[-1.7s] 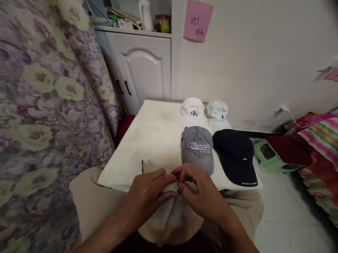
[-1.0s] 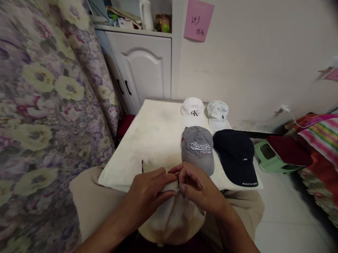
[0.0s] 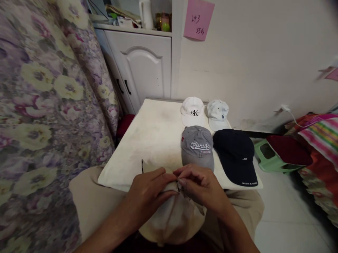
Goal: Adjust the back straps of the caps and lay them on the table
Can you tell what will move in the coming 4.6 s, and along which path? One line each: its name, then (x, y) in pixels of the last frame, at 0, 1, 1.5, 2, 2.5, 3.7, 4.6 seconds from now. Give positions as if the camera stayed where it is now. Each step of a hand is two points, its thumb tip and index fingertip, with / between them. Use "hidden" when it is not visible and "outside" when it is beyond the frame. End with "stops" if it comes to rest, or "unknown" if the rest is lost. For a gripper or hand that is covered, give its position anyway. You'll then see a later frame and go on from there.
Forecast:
beige baseball cap: (172, 212) (171, 209) (172, 209) (174, 207) (173, 208) (172, 208) (175, 187)
left hand: (177, 191)/(178, 180) (168, 189)/(171, 183) (173, 180)/(170, 190) (174, 178)/(170, 188) (173, 175)/(170, 186) (173, 175)/(169, 188) (176, 154)/(170, 167)
right hand: (180, 182)/(178, 184) (178, 185)/(179, 183) (178, 185)/(179, 181) (178, 187)/(179, 177) (181, 185)/(180, 175) (175, 186)/(177, 179) (182, 166)/(181, 162)

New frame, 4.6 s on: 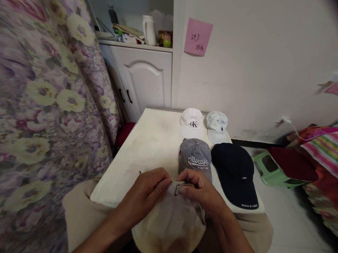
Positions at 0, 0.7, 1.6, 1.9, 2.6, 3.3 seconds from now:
beige baseball cap: (169, 218) (166, 193) (149, 205) (153, 198) (149, 189) (151, 173)
left hand: (172, 179)/(165, 193) (170, 162)/(166, 171) (153, 170)/(146, 180) (137, 161)/(136, 171) (130, 163)/(141, 167) (140, 148)/(143, 147)
right hand: (177, 192)/(177, 185) (171, 170)/(175, 165) (168, 168)/(172, 177) (186, 169)/(184, 172) (183, 174)/(174, 172) (176, 150)/(169, 149)

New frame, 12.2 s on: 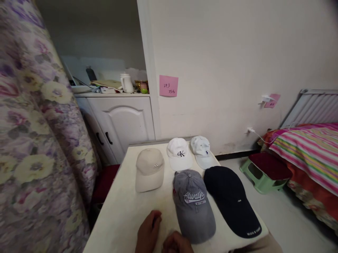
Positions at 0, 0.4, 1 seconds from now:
left hand: (159, 217)/(161, 217) (163, 219)/(164, 220) (167, 185)/(151, 162)

